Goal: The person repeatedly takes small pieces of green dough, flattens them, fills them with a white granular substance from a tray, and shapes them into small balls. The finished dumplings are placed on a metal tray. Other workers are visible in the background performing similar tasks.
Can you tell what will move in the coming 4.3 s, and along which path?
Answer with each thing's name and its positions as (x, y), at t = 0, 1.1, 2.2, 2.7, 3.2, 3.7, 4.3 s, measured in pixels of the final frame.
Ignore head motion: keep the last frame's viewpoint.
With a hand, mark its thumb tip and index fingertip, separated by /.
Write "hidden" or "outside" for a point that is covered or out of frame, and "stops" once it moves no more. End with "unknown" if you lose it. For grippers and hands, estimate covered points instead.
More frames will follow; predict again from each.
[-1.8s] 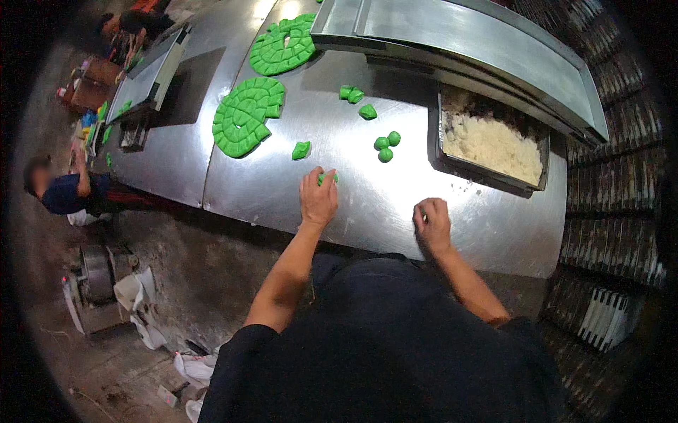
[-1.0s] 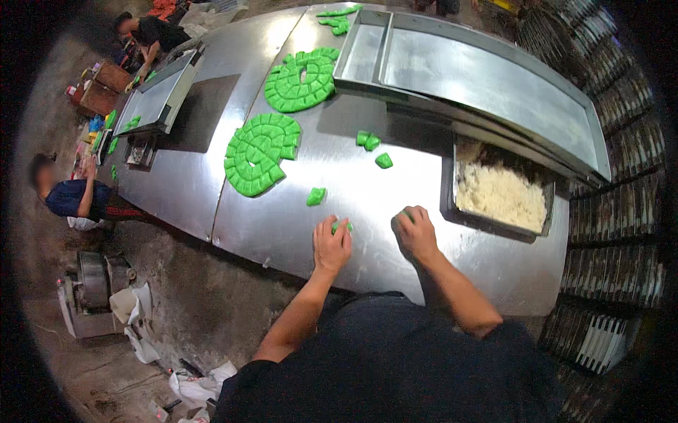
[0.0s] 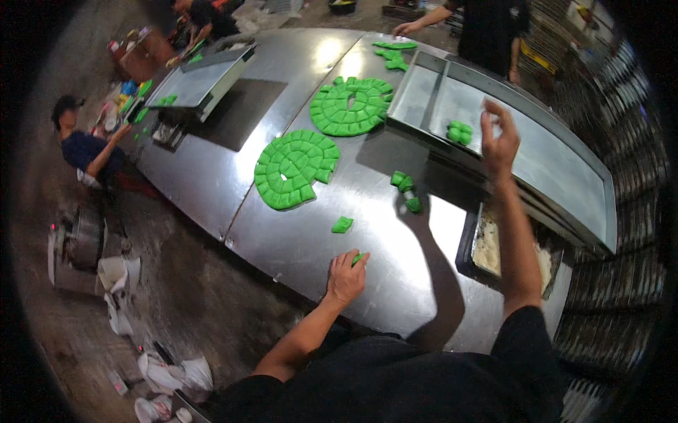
green dough piece: (357, 259) (508, 234) (516, 240) (527, 238) (457, 303) hidden hidden
left hand: (360, 268)/(366, 255) (431, 265)/(433, 275) (519, 237)/(523, 234) (528, 237)/(526, 246) (387, 250)/(389, 246) (303, 195)/(305, 188) (352, 264)/(353, 255)
right hand: (477, 117)/(480, 104) (508, 244)/(511, 236) (522, 247)/(527, 247) (531, 252)/(539, 249) (451, 298)/(454, 288) (420, 289)/(422, 283) (412, 266)/(414, 261)

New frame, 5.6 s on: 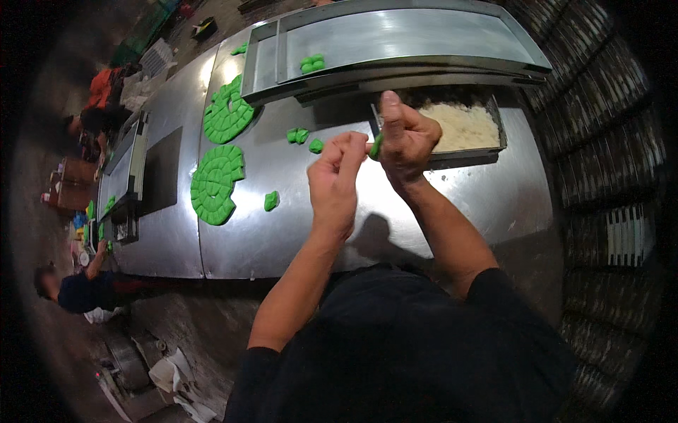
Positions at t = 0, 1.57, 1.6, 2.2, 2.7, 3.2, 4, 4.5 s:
green dough piece: (375, 147) (438, 117) (441, 117) (413, 115) hidden hidden hidden (415, 225)
green dough piece: (316, 146) (316, 146) (316, 146) (316, 146) (316, 146) (316, 170) (316, 209) (306, 232)
left hand: (346, 134)/(365, 147) (430, 116)/(430, 114) (433, 116)/(433, 115) (406, 114)/(412, 120) (400, 186)/(405, 181) (325, 156)/(324, 143) (321, 207)/(316, 199) (312, 232)/(306, 228)
right hand: (374, 103)/(379, 135) (440, 120)/(444, 114) (441, 120)/(445, 115) (421, 137)/(425, 128) (402, 171)/(391, 159) (376, 210)/(375, 209) (377, 205)/(375, 202) (408, 223)/(406, 218)

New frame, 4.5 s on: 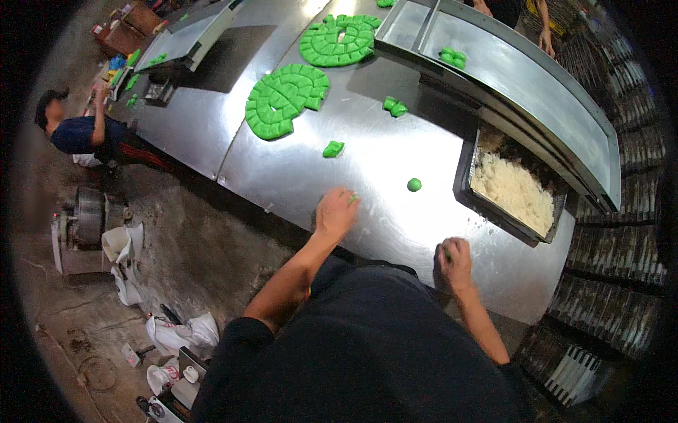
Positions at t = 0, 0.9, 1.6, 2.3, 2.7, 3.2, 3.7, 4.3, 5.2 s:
green dough piece: (447, 255) (413, 176) stops
green dough piece: (352, 198) (365, 210) (470, 204) (505, 173) (511, 178) (531, 170) (533, 176) (448, 253) hidden
green dough piece: (333, 149) (333, 149) (333, 149) (333, 149) (333, 149) (333, 149) (333, 149) (333, 149) (357, 194)
left hand: (355, 201)/(352, 193) (367, 211)/(365, 203) (421, 175)/(433, 194) (489, 151)/(488, 165) (507, 169)/(507, 168) (524, 163)/(525, 162) (521, 172)/(527, 174) (371, 175)/(378, 163) (356, 201)/(356, 189)
right hand: (442, 248)/(444, 244) (404, 172)/(413, 162) (467, 202)/(463, 201) (520, 162)/(510, 168) (512, 184)/(516, 179) (531, 184)/(539, 178) (521, 187)/(531, 185) (445, 244)/(451, 236) (407, 229)/(409, 221)

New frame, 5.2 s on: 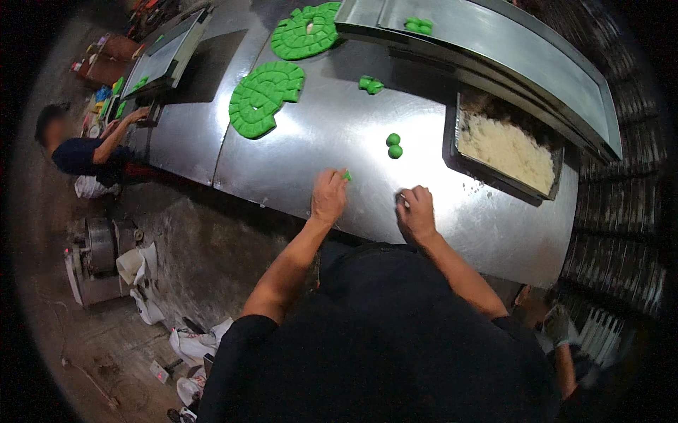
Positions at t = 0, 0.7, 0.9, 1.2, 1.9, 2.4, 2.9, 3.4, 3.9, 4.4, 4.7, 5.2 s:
green dough piece: hidden (428, 218) (414, 156) (412, 141) (405, 137) stops
green dough piece: (345, 176) (340, 177) (340, 176) (341, 181) (449, 187) (489, 126) (491, 143) (527, 141) (509, 121) (458, 172) (429, 214) hidden
left hand: (346, 183)/(345, 171) (345, 183)/(348, 173) (345, 183)/(346, 170) (345, 187)/(345, 176) (424, 130)/(439, 157) (427, 160)/(430, 170) (477, 117)/(481, 134) (514, 133)/(516, 129) (494, 114)/(496, 110) (464, 164)/(473, 155) (303, 125)/(295, 120) (306, 135)/(299, 139)
right hand: (401, 204)/(402, 196) (422, 214)/(424, 212) (414, 156)/(418, 151) (404, 134)/(411, 128) (447, 160)/(441, 175) (485, 131)/(488, 126) (498, 139)/(498, 138) (517, 144)/(524, 141) (498, 138)/(508, 134) (470, 158)/(467, 146) (431, 212)/(431, 203) (403, 197)/(399, 189)

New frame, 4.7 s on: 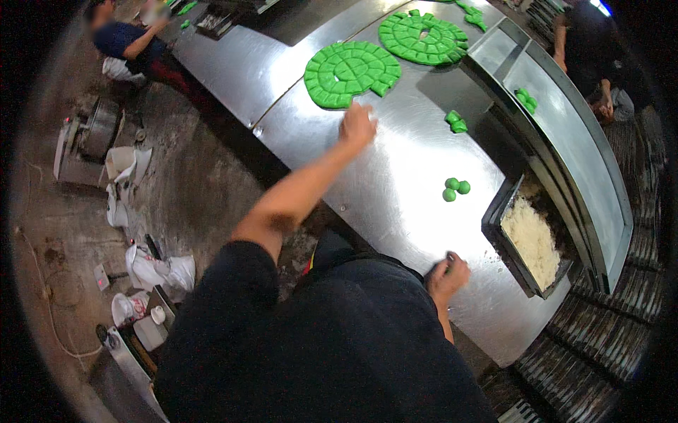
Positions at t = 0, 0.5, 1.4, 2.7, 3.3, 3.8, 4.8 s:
green dough piece: hidden hidden hidden (394, 182) (388, 183) (399, 180) (472, 242)
cluster of green dough balls: hidden hidden hidden hidden (576, 145) (560, 145) (560, 144)
left hand: (375, 120)/(370, 111) (370, 129)/(359, 128) (459, 219)/(461, 214) (399, 187)/(402, 179) (396, 190)/(399, 181) (405, 190)/(408, 180) (475, 195)/(476, 217)
right hand: (447, 260)/(452, 252) (431, 235)/(431, 226) (453, 241)/(453, 244) (439, 191)/(442, 185) (570, 153)/(568, 124) (560, 146)/(561, 128) (490, 234)/(480, 240)

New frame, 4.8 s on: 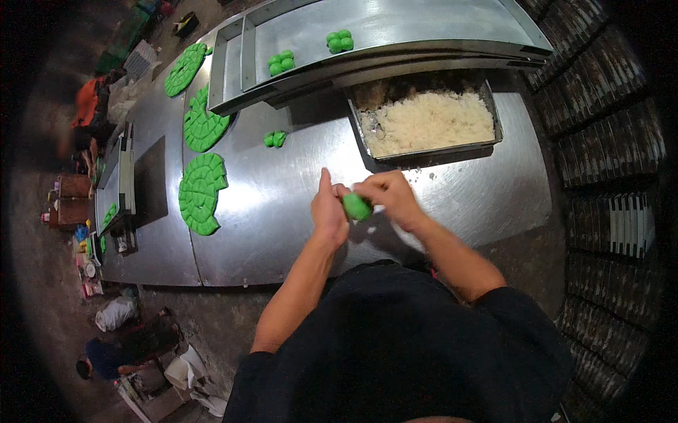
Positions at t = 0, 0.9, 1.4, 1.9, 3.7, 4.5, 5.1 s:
green dough piece: (357, 205) (404, 133) (425, 117) (376, 112) (337, 214) (364, 222) hidden
green dough piece: hidden hidden hidden hidden (288, 229) (292, 232) (302, 208)
left hand: (322, 174)/(343, 184) (391, 105)/(406, 120) (417, 115)/(420, 109) (367, 122)/(379, 119) (292, 232)/(284, 225) (301, 232)/(295, 225) (306, 209)/(303, 201)
right hand: (354, 188)/(361, 196) (404, 126)/(403, 126) (426, 119)/(433, 112) (375, 136)/(379, 125) (334, 214)/(326, 208) (357, 224)/(354, 219) (291, 182)/(301, 187)

